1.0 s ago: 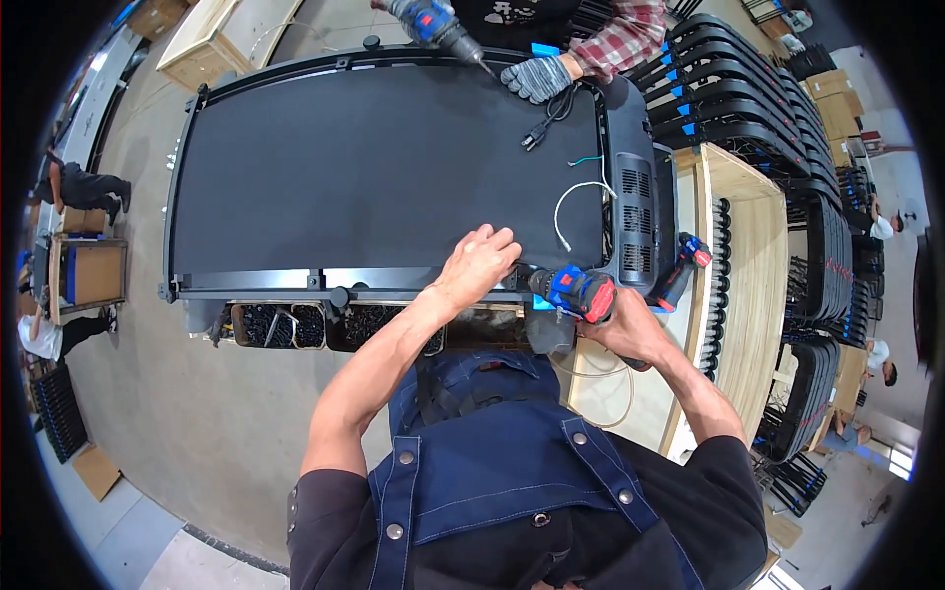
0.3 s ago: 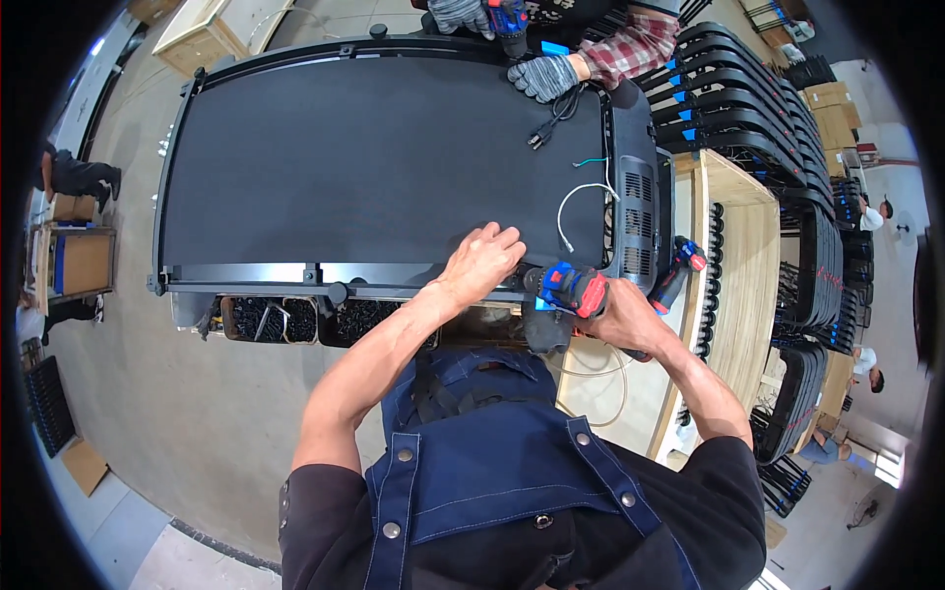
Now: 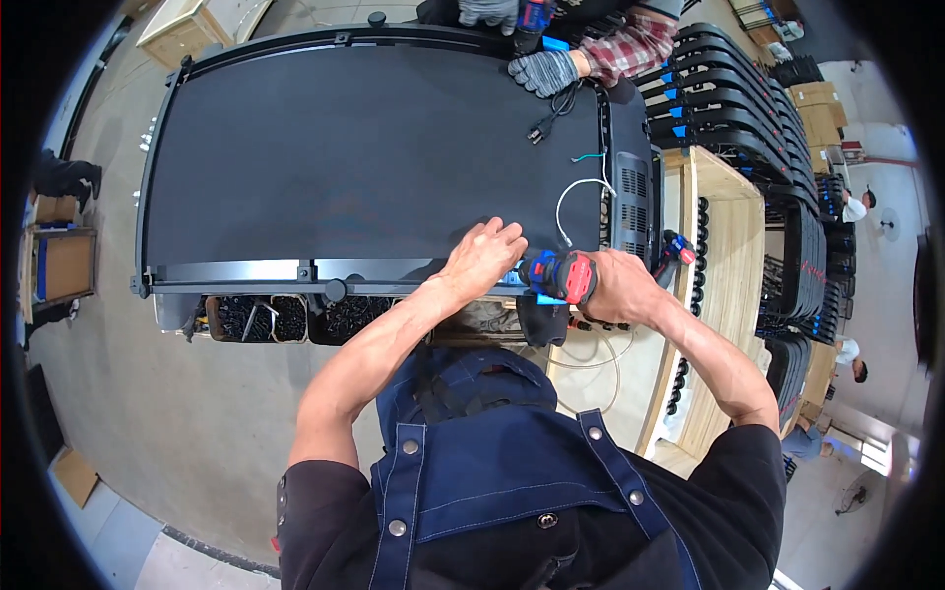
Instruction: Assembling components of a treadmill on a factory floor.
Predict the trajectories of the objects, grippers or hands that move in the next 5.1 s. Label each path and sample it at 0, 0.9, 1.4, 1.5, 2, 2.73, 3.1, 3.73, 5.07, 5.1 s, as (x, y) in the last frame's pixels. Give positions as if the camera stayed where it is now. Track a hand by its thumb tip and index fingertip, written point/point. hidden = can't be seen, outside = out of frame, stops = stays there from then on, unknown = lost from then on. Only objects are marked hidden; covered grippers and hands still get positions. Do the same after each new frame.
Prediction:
blue and red cordless drill: (561, 276) (565, 368) (559, 360) (556, 356) (559, 352) (592, 299) (568, 283) (562, 292) hidden hidden
black treadmill deck: (393, 162) (393, 162) (393, 162) (393, 162) (393, 162) (393, 162) (393, 162) (393, 162) (374, 151) (374, 151)
small black screw: hidden hidden (453, 329) (466, 337) (476, 344) hidden hidden hidden hidden hidden
left hand: (512, 258)/(508, 254) (414, 329)/(416, 321) (440, 329)/(441, 321) (450, 337)/(453, 325) (468, 347)/(472, 337) (535, 299)/(550, 306) (523, 291)/(541, 302) (486, 318)/(493, 317) (297, 280)/(294, 278) (294, 282)/(291, 279)
right hand: (590, 297)/(577, 277) (575, 387)/(567, 359) (555, 394)/(554, 364) (552, 392)/(550, 362) (553, 388)/(549, 356) (595, 334)/(598, 310) (587, 318)/(589, 294) (603, 301)/(570, 267) (389, 262)/(388, 259) (382, 242)/(379, 241)

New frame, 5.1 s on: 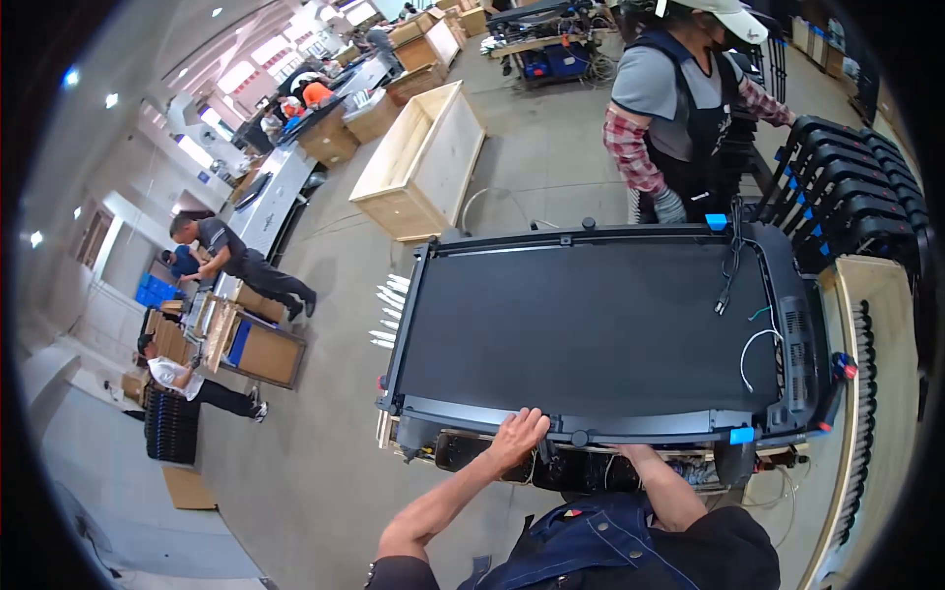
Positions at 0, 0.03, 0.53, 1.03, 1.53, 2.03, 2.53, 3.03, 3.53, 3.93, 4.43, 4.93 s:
black treadmill deck: (598, 333) (598, 334) (551, 383) (428, 449) (306, 455) (284, 409) (244, 398) (235, 371) (252, 352) (249, 348) (239, 345) (250, 366)
left hand: (540, 431)/(538, 428) (537, 432)/(536, 429) (445, 477)/(432, 438) (287, 546)/(262, 518) (211, 541)/(195, 505) (213, 441)/(225, 445) (243, 451)/(248, 452) (252, 420)/(254, 422) (268, 394)/(270, 395) (255, 392)/(260, 392) (238, 383)/(245, 382) (297, 429)/(300, 435)
right hand: (608, 425)/(606, 423) (603, 408)/(599, 408) (583, 326)/(557, 326) (498, 351)/(472, 357) (342, 415)/(332, 425) (273, 343)/(276, 346) (243, 329)/(240, 345) (220, 316)/(222, 327) (239, 303)/(239, 310) (250, 311)/(257, 315) (298, 426)/(301, 433) (303, 468)/(311, 471)

